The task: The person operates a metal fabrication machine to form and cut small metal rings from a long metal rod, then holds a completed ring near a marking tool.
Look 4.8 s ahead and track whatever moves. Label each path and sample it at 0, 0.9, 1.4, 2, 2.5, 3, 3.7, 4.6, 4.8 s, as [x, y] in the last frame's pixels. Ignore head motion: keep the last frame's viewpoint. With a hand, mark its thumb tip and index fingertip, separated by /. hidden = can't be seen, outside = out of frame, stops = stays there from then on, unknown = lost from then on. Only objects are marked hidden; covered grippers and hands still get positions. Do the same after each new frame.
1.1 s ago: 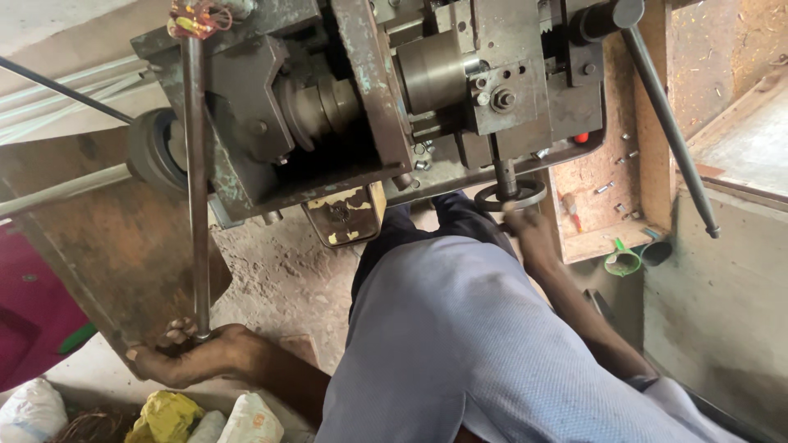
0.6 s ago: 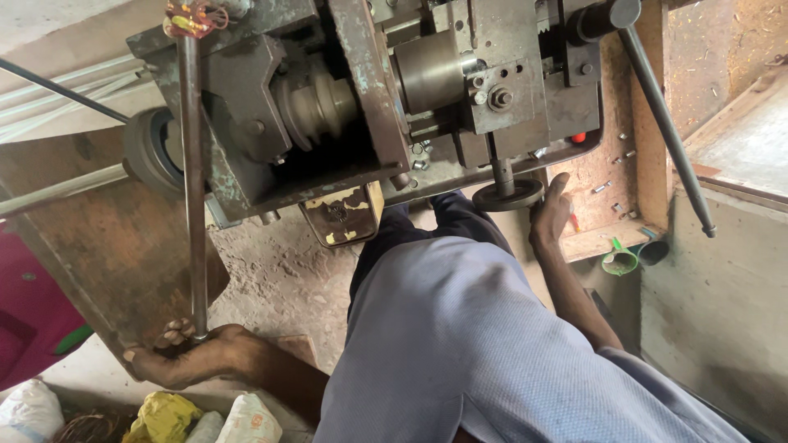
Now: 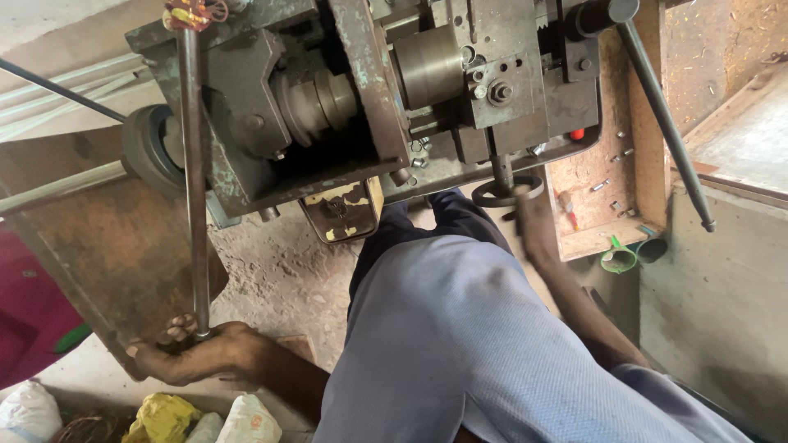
left hand: [138, 354]/[156, 338] [153, 346]/[129, 342] [135, 356]/[133, 336] [131, 360]/[131, 337] [133, 358]/[143, 344] [141, 361]/[148, 344] [131, 366]/[133, 340] [133, 359]/[142, 338] [137, 360]/[139, 339]
right hand: [523, 192]/[509, 205] [484, 204]/[485, 194] [489, 214]/[487, 215] [561, 177]/[536, 208] [512, 196]/[507, 215] [494, 219]/[495, 227] [513, 199]/[511, 195] [564, 173]/[535, 201] [554, 178]/[529, 205]

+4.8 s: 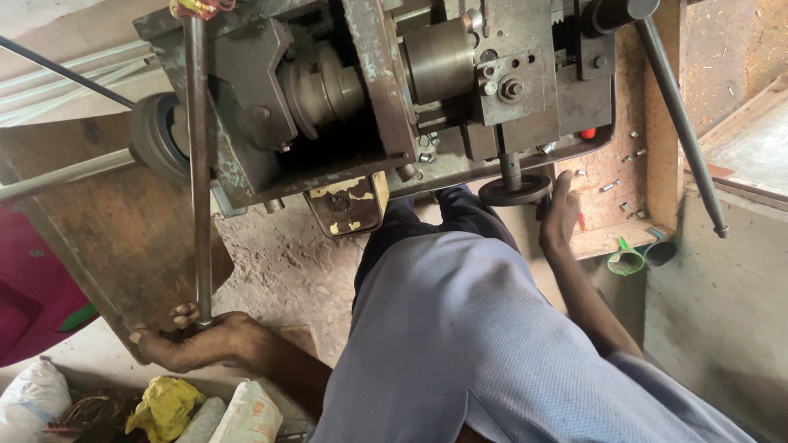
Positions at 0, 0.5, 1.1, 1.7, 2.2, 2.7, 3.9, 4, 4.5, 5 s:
left hand: [142, 340]/[144, 320] [145, 337]/[140, 317] [131, 330]/[130, 316] [134, 330]/[140, 317] [133, 332]/[141, 318] [136, 335]/[142, 317] [124, 331]/[129, 312] [127, 331]/[132, 313] [130, 331]/[137, 311] [134, 332]/[135, 312]
right hand: [565, 174]/[538, 200] [531, 207]/[524, 212] [488, 207]/[487, 207] [556, 175]/[535, 182] [573, 167]/[545, 197] [527, 187]/[510, 198] [516, 192]/[514, 184] [486, 202]/[488, 194] [569, 171]/[532, 192] [574, 170]/[540, 196]

